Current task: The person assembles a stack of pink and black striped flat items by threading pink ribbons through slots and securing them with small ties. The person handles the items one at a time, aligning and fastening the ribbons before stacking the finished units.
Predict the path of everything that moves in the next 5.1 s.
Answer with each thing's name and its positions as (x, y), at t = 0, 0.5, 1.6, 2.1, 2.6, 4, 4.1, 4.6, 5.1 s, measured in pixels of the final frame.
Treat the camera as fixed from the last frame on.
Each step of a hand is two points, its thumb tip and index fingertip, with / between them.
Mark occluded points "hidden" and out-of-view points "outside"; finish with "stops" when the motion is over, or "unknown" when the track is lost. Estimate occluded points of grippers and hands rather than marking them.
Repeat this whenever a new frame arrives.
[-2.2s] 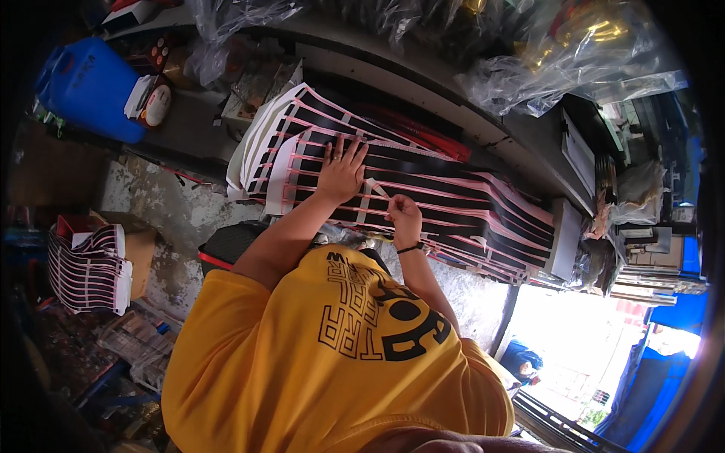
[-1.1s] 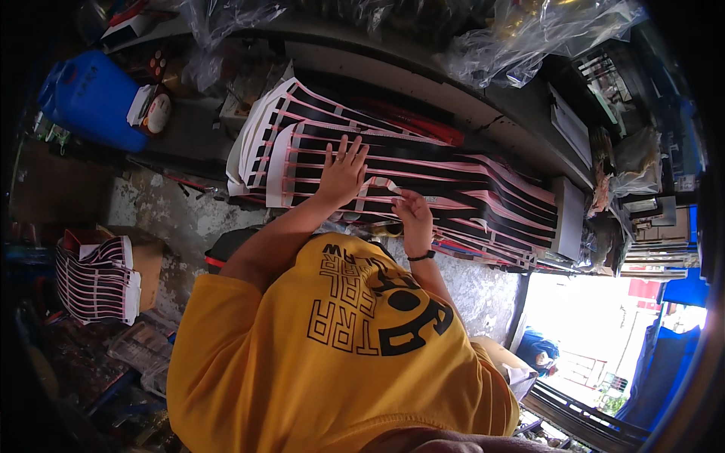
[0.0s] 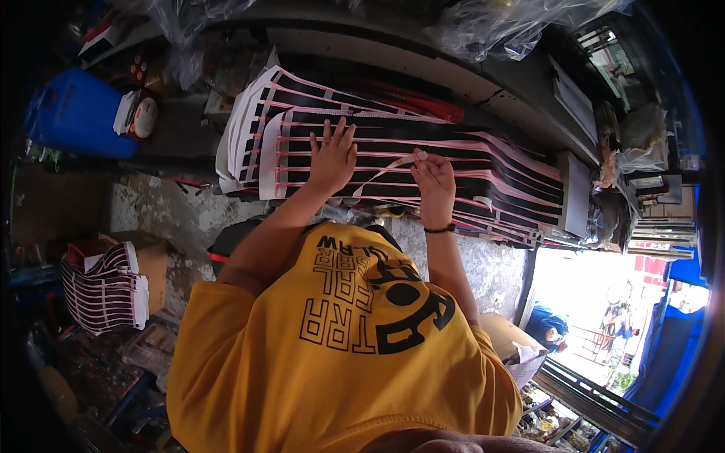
pink sheet with black ribbon stripes: (417, 161) (419, 161) (425, 158) (424, 158) (424, 158) (449, 165) stops
pale pink tape strip: (385, 170) (406, 158) (396, 205) (384, 210) (383, 212) (601, 165) (604, 164) (613, 162) hidden
left hand: (354, 148)/(352, 127) (371, 150)/(366, 129) (372, 144)/(372, 123) unknown
right hand: (423, 166)/(428, 159) (443, 149)/(444, 143) (438, 224)/(441, 225) (418, 239)/(419, 240) (415, 244)/(418, 245) (605, 160)/(612, 153) (604, 161)/(614, 154) (599, 163)/(626, 160) (626, 170)/(631, 179)

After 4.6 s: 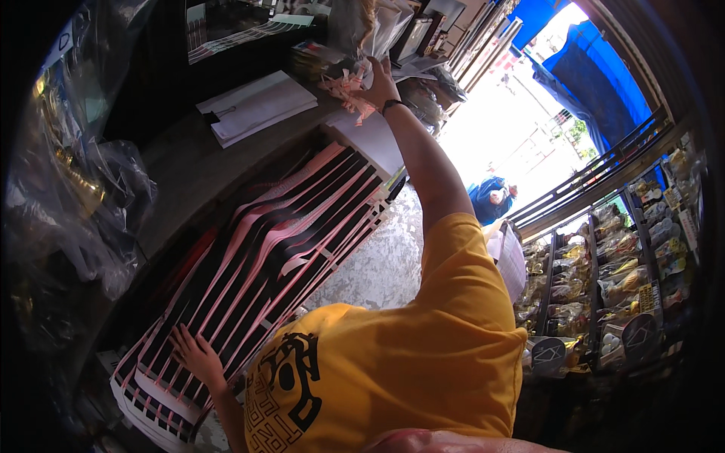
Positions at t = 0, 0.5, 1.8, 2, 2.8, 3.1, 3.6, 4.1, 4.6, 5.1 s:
left hand: (196, 337)/(181, 326) (194, 335)/(177, 323) (230, 336)/(212, 323) (214, 344)/(194, 331) (202, 357)/(187, 347) (202, 358)/(182, 348) (204, 359)/(180, 345) (203, 360)/(181, 348) (191, 331)/(187, 303) (195, 334)/(199, 324)
right hand: (350, 96)/(370, 58) (375, 68)/(391, 66) (238, 325)/(225, 312) (237, 327)/(224, 310) (236, 305)/(229, 300) (212, 307)/(209, 302) (190, 338)/(185, 328) (186, 340)/(189, 327) (197, 339)/(195, 329) (210, 333)/(206, 320)

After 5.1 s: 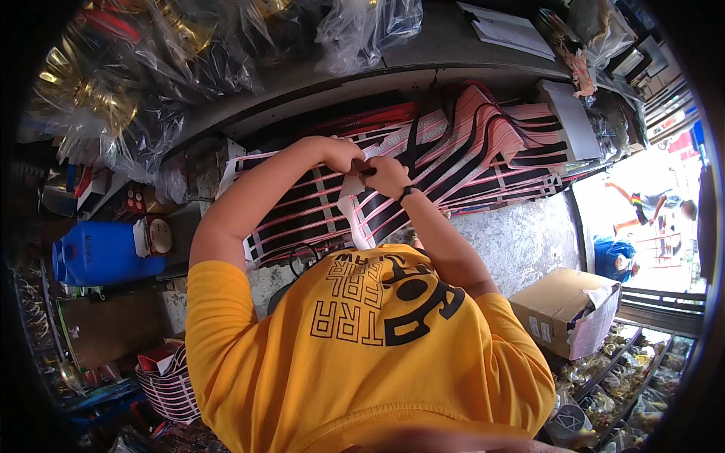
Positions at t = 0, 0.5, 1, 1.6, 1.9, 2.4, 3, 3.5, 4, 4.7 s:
pink sheet with black ribbon stripes: (451, 153) (454, 154) (448, 155) (449, 152) (451, 149) (441, 153) (439, 158) stops
pale pink tape strip: (362, 211) (360, 209) (356, 212) (355, 211) (357, 210) (336, 212) (333, 218) (332, 218) (330, 220) (331, 226)
left hand: (348, 173)/(356, 169) (346, 172)/(349, 169) (333, 164)/(335, 163) (337, 176)/(339, 171) (334, 175)/(337, 172) (304, 174)/(304, 155) (334, 185)/(321, 169) (334, 185)/(319, 174) (336, 185)/(320, 177) (328, 176)/(328, 173)
right hand: (363, 180)/(365, 169) (360, 177)/(360, 168) (355, 180)/(357, 173) (351, 178)/(351, 174) (348, 182)/(347, 177) (342, 181)/(343, 173) (341, 176)/(333, 173) (341, 177)/(338, 171) (341, 176)/(340, 174) (345, 184)/(339, 178)

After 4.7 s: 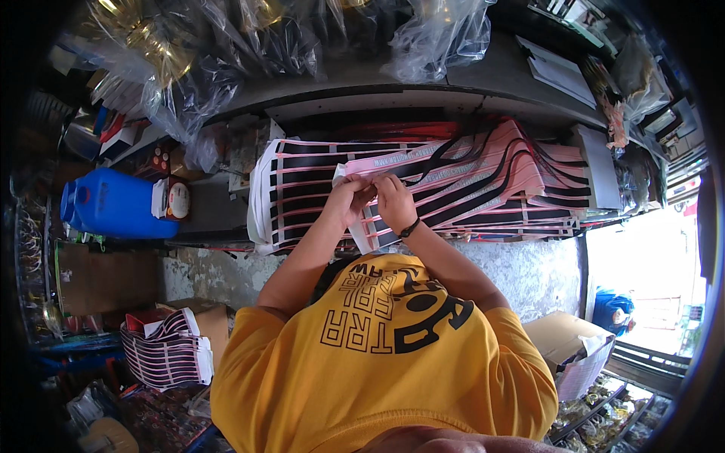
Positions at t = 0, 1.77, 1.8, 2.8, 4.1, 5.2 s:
pale pink tape strip: (370, 224) (358, 220) (357, 220) (357, 212) (357, 215) (362, 218)
left hand: (365, 177)/(366, 174) (336, 182)/(345, 180) (337, 183)/(345, 182) (344, 179)/(345, 179) (349, 193)/(346, 188) (352, 186)/(348, 165)
right hand: (380, 189)/(376, 181) (363, 198)/(368, 188) (362, 197)/(368, 187) (363, 193)/(365, 188) (364, 196)/(373, 186) (373, 228)/(374, 226)

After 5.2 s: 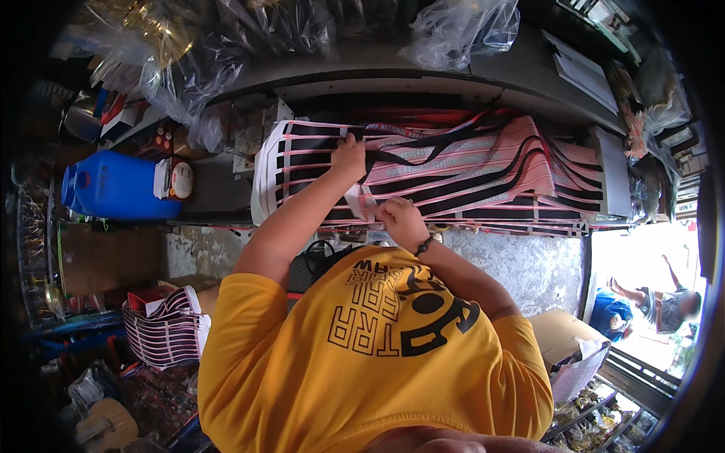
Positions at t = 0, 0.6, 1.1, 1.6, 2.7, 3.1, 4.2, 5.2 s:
pale pink tape strip: (370, 205) (366, 211) (367, 211) (367, 221) (366, 213) (366, 216) (383, 224) (375, 239)
left hand: (361, 169)/(358, 147) (361, 176)/(363, 169) (364, 180)/(366, 167) (389, 198)/(394, 202) (368, 175)/(373, 174) (373, 196)/(378, 174) (379, 200)/(383, 194) (373, 198)/(391, 172)
right hand: (381, 216)/(382, 214) (392, 223)/(395, 202) (386, 227)/(383, 207) (383, 231)/(380, 214) (380, 237)/(375, 221) (378, 236)/(375, 223) (400, 240)/(400, 230) (386, 265)/(385, 260)

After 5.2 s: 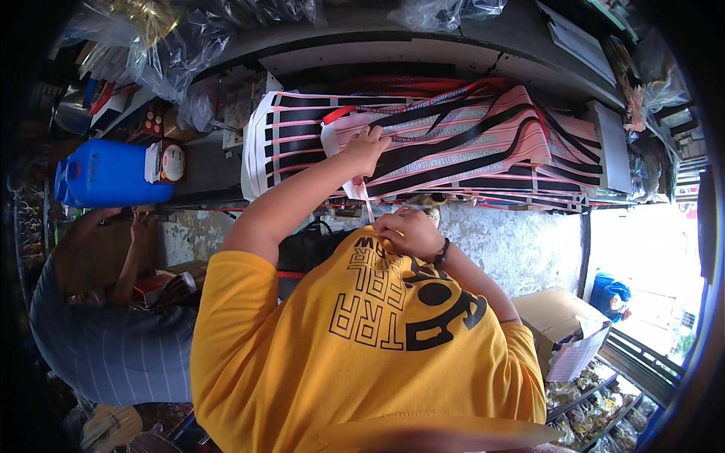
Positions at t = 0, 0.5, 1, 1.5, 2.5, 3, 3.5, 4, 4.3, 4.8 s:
pale pink tape strip: (369, 208) (414, 224) (380, 185) (364, 194) (407, 199) (396, 204) (605, 152) (616, 102) (619, 87) (621, 92)
left hand: (367, 170)/(384, 143) (372, 179)/(381, 168) (375, 198)/(386, 174) (376, 178)/(375, 171) (368, 172)/(368, 164) (366, 170)/(365, 161) (359, 164)/(358, 157) stops
right hand: (381, 236)/(380, 230) (403, 219)/(399, 210) (393, 202)/(391, 188) (386, 212)/(384, 205) (443, 208)/(440, 204) (429, 228)/(422, 223) (621, 149)/(630, 143) (644, 99)/(646, 100) (629, 106)/(629, 105) (629, 110)/(627, 107)

